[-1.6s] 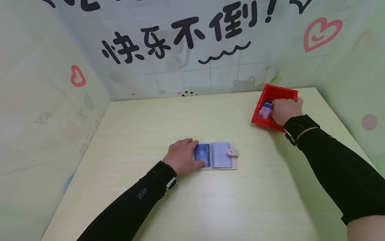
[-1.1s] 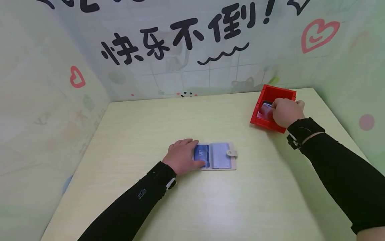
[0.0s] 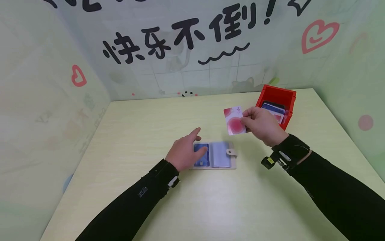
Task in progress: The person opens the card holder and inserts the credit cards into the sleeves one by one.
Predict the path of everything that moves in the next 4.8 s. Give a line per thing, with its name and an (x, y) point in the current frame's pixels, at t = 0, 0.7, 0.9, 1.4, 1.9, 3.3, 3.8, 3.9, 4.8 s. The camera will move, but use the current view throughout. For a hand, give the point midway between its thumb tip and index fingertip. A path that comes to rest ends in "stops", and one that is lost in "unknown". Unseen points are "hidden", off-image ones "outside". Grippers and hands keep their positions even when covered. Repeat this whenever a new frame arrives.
beige card holder with clear sleeves: (212, 155) (212, 155) (212, 155) (212, 155) (215, 154) (217, 154) (219, 154) (220, 155) (216, 155)
white card with red circles: (235, 121) (214, 137) (212, 138) (204, 146) (205, 151) (206, 153) (208, 153) (209, 153) (216, 154)
left hand: (201, 137) (205, 132) (203, 133) (197, 139) (198, 144) (200, 147) (204, 148) (204, 148) (210, 150)
right hand: (236, 119) (216, 134) (215, 135) (219, 146) (220, 153) stops

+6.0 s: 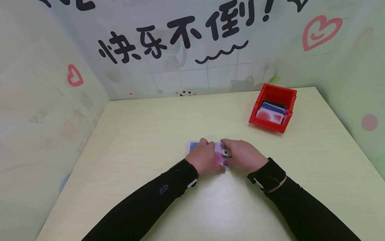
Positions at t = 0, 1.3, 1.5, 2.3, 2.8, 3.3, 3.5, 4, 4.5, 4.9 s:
white card with red circles: (219, 155) (215, 149) (208, 146) (199, 154) stops
white card with red circles: (269, 116) (269, 116) (269, 116) (269, 116) (269, 116) (263, 115) stops
left hand: (217, 157) (210, 155) (205, 151) (193, 146) (193, 150) (195, 153) (196, 154) stops
right hand: (219, 150) (220, 145) (219, 147) (222, 151) (253, 122) (264, 118) (265, 119) (265, 118) (267, 117) (265, 115)

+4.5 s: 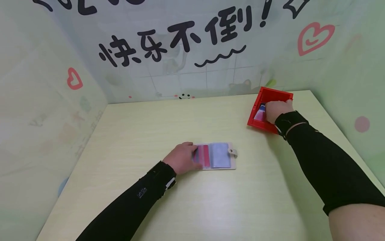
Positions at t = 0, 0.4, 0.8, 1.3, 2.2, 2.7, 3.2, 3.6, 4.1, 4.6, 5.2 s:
white card with red circles: (260, 116) (262, 116) (265, 116) (266, 114) (227, 135) (214, 152) (210, 153) (209, 153) (207, 154) (204, 154) (201, 155)
right hand: (264, 119) (263, 117) (263, 116) (266, 113) (225, 130) (212, 145) (209, 148) (206, 150) (204, 155) (208, 162) (206, 163)

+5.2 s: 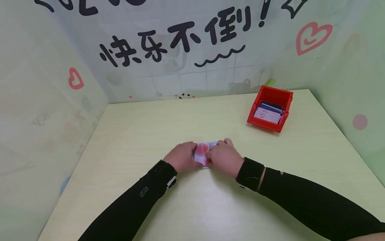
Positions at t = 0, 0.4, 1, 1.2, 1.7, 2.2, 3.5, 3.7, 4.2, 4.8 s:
pale pink floral card: (267, 116) (267, 116) (267, 116) (260, 114) (260, 114) (260, 115) (260, 114) (261, 114) (260, 107) (226, 124)
left hand: (198, 157) (198, 157) (195, 147) (195, 144) unknown
right hand: (206, 162) (206, 157) (251, 117) (257, 115) (260, 117) (262, 118) (261, 115) (262, 113) (258, 105) (227, 117)

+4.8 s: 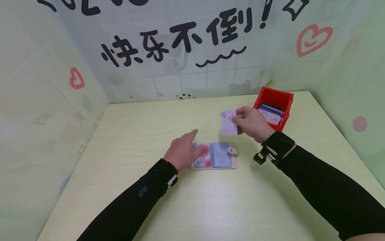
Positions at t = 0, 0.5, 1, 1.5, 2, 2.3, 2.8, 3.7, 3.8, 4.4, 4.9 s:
pale pink floral card: (229, 123) (209, 139) (205, 147) (205, 152) (207, 154) (208, 153) (213, 153) (221, 155) stops
left hand: (198, 138) (202, 136) (197, 141) (198, 146) (200, 147) (203, 148) (206, 148) (214, 153) (214, 154) (210, 154) (198, 154)
right hand: (228, 118) (212, 134) (218, 141) (222, 147) (222, 148) (222, 149) (222, 148) (222, 149) (222, 149) (222, 147) (217, 152)

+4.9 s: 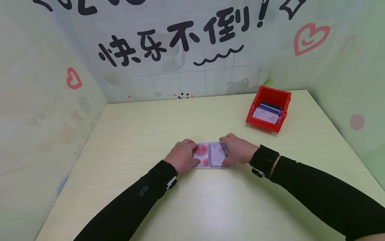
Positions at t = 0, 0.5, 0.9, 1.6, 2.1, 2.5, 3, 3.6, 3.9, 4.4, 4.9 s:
pale pink floral card: (218, 154) (218, 154) (218, 154) (219, 155) (214, 150) (211, 150) (210, 151) (204, 153) (202, 155) stops
right hand: (216, 151) (216, 152) (217, 153) (215, 145) (207, 140) (206, 141) (204, 144) (202, 148) (202, 154) (204, 155) (240, 117)

